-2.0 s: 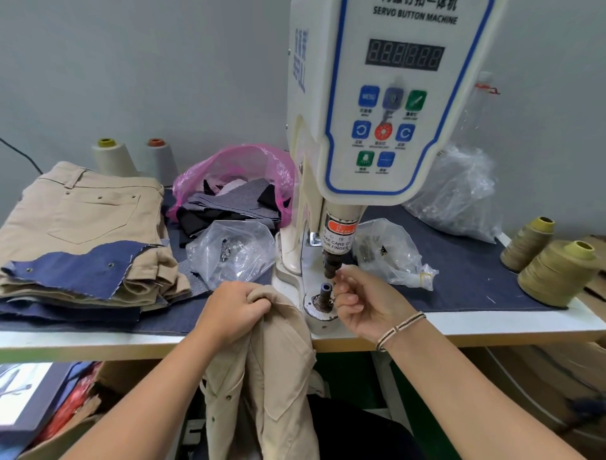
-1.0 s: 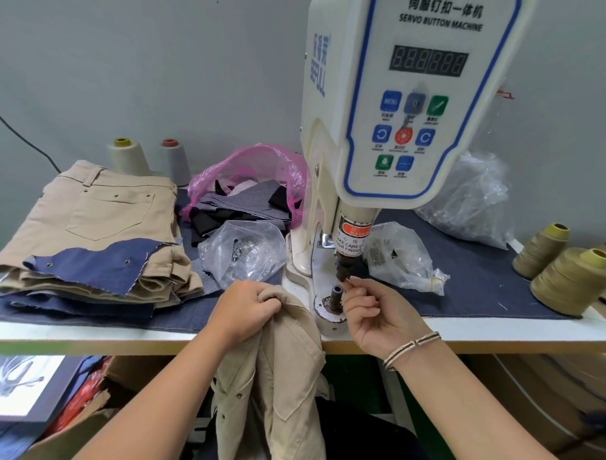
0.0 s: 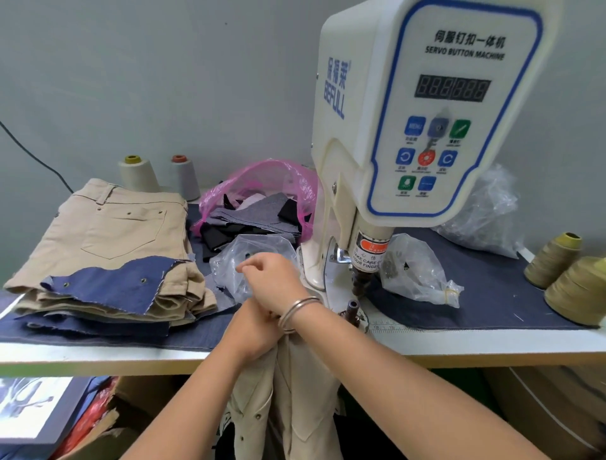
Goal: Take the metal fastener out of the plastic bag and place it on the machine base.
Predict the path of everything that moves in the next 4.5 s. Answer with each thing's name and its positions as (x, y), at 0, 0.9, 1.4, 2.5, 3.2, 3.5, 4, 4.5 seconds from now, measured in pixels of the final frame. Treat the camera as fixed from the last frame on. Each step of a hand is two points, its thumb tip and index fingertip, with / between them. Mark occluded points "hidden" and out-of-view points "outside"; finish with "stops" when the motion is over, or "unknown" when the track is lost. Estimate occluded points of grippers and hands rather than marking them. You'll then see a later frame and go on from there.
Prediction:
khaki pants: (288, 394) (284, 391) (283, 394) (290, 395) (291, 396) (293, 413) (287, 398) (287, 396)
small metal fastener: hidden hidden (265, 256) (398, 288) (409, 288) hidden hidden hidden
left hand: (286, 314)/(290, 308) (284, 314)/(287, 315) (289, 318)/(285, 326) (290, 319)/(282, 332) (291, 319)/(281, 332) (286, 314)/(271, 295) (290, 316)/(284, 323) (288, 316)/(282, 323)
right hand: (248, 267)/(234, 269) (257, 263)/(253, 253) (272, 262)/(258, 255) (398, 288)/(393, 285) (407, 290)/(402, 295) (252, 294)/(242, 289) (257, 267)/(251, 258) (263, 261)/(257, 258)

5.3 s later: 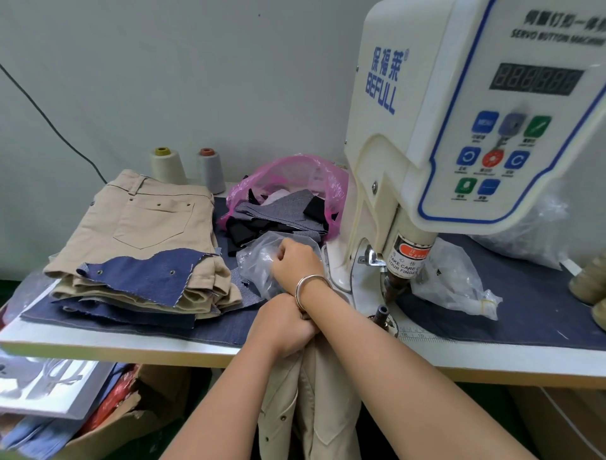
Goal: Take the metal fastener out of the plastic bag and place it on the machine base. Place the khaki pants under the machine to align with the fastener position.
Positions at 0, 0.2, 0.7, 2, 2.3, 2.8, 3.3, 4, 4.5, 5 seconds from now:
khaki pants: (311, 398) (308, 397) (312, 401) (314, 400) (310, 394) (395, 399) (399, 386) (389, 383) (389, 382) (390, 388)
metal fastener stud: hidden (296, 261) (325, 306) (385, 304) (387, 311) hidden hidden hidden hidden hidden
left hand: (316, 320)/(311, 331) (316, 318)/(313, 323) (318, 318)/(316, 328) (315, 321)/(306, 335) (319, 328)/(322, 335) (374, 317)/(392, 319) (375, 318)/(377, 317) (367, 309)/(369, 304) (367, 311)/(373, 302) (364, 322)/(375, 315)
right hand: (279, 255)/(279, 260) (299, 262)/(302, 264) (328, 313)/(329, 309) (385, 307)/(382, 305) (387, 334)/(384, 318) (429, 335)/(392, 321) (421, 298)/(400, 299) (418, 281)/(398, 287) (417, 281)/(398, 287) (407, 294)/(385, 302)

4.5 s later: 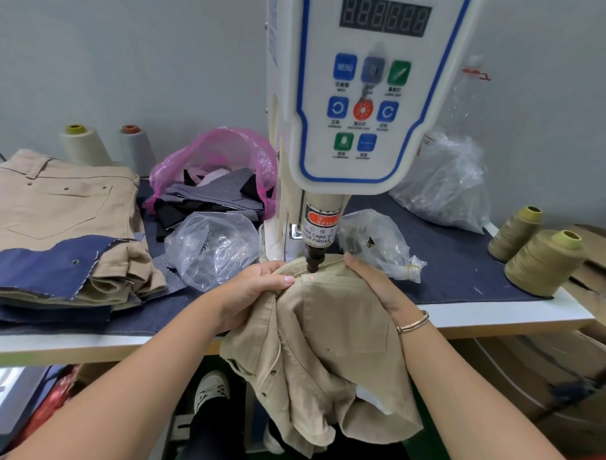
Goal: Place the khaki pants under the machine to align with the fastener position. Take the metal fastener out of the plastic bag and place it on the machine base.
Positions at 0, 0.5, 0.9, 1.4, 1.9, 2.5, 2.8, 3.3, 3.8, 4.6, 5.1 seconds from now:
khaki pants: (317, 351) (317, 357) (282, 358) (266, 362) (247, 364) stops
metal fastener cap: hidden (302, 297) (263, 299) hidden hidden hidden hidden hidden hidden hidden hidden
metal fastener cap: hidden hidden hidden hidden hidden (370, 240) (367, 241) (319, 271) (316, 270) (315, 270) hidden
left hand: (296, 284)/(306, 276) (291, 295)/(306, 289) (275, 273)/(283, 284) (267, 302)/(284, 296) (234, 283)/(221, 292) (233, 285)/(222, 294) (233, 285)/(220, 293) (232, 285)/(219, 294) (232, 285)/(225, 293) (231, 286)/(221, 294) (225, 284)/(222, 294)
right hand: (343, 251)/(326, 259) (333, 265)/(314, 274) (376, 238)/(373, 238) (369, 252)/(370, 247) (370, 250)/(387, 243) (373, 239)/(373, 253) (369, 237)/(370, 252) (314, 274)/(318, 281) (312, 271)/(312, 279) (315, 266)/(314, 266) (208, 241)/(206, 242)

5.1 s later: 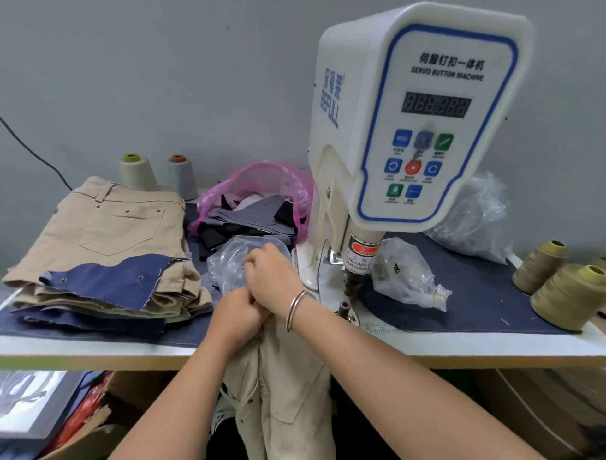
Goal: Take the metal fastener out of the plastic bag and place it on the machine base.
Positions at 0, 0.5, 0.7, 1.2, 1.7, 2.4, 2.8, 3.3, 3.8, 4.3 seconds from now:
left hand: (264, 303)/(260, 312) (264, 306)/(259, 314) (266, 306)/(259, 317) (264, 304)/(260, 315) (264, 303)/(260, 312) (264, 304)/(259, 315) (272, 304)/(257, 317) (271, 301)/(268, 282) (272, 302)/(265, 296) (270, 300)/(269, 293)
right hand: (251, 263)/(247, 263) (242, 261)/(241, 259) (232, 259)/(232, 263) (232, 261)/(232, 263) (239, 284)/(230, 280) (239, 264)/(237, 268) (241, 254)/(237, 251) (252, 273)/(253, 285) (259, 273)/(258, 283) (265, 286)/(257, 284)

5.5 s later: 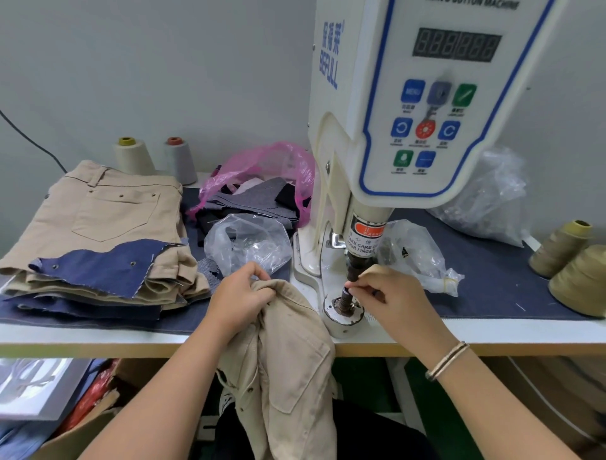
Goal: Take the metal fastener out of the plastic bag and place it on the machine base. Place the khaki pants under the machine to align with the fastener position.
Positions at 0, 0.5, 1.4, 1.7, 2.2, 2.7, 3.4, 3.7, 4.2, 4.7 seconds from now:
khaki pants: (282, 370) (313, 365) (342, 357) (335, 358) (333, 358) (334, 361) (314, 364) stops
metal fastener cap: hidden (300, 315) (285, 295) (278, 293) (276, 294) (278, 298) (277, 304) stops
metal fastener cap: hidden hidden hidden hidden hidden (348, 293) (338, 327) stops
left hand: (271, 293)/(270, 285) (315, 303)/(334, 274) (295, 275)/(298, 277) (289, 278)/(288, 270) (285, 279)/(284, 273) (289, 284)/(289, 276) (290, 271)/(288, 281) (283, 275)/(286, 286) stops
right hand: (349, 289)/(346, 288) (345, 379)/(322, 318) (357, 268)/(346, 266) (352, 271)/(340, 268) (351, 273)/(341, 268) (352, 280)/(346, 274) (400, 271)/(396, 270) (411, 252)/(400, 257) (400, 262)/(407, 256) (400, 254)/(399, 256)

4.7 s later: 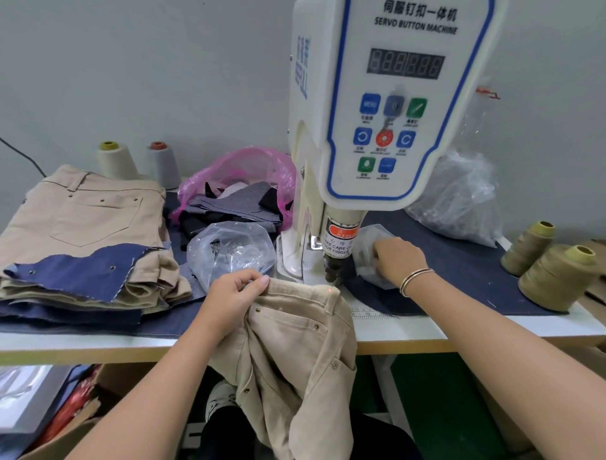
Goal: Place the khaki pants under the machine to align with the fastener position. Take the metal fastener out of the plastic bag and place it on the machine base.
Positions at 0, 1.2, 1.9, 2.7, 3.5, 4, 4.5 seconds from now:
khaki pants: (294, 362) (308, 374) (262, 378) (260, 379) (257, 388) (258, 385) (255, 383)
metal fastener cap: hidden (351, 276) (331, 282) (336, 279) hidden hidden hidden
left hand: (265, 279)/(268, 292) (324, 315)/(320, 326) (260, 281)/(244, 301) (260, 281)/(243, 300) (249, 289)/(246, 296) (240, 293)/(254, 301) (251, 297)/(251, 306)
right hand: (380, 255)/(379, 257) (346, 278)/(354, 283) (331, 283)/(325, 288) (336, 276)/(334, 285) (222, 247)/(219, 254) (218, 248)/(216, 249) (217, 244)/(218, 243)

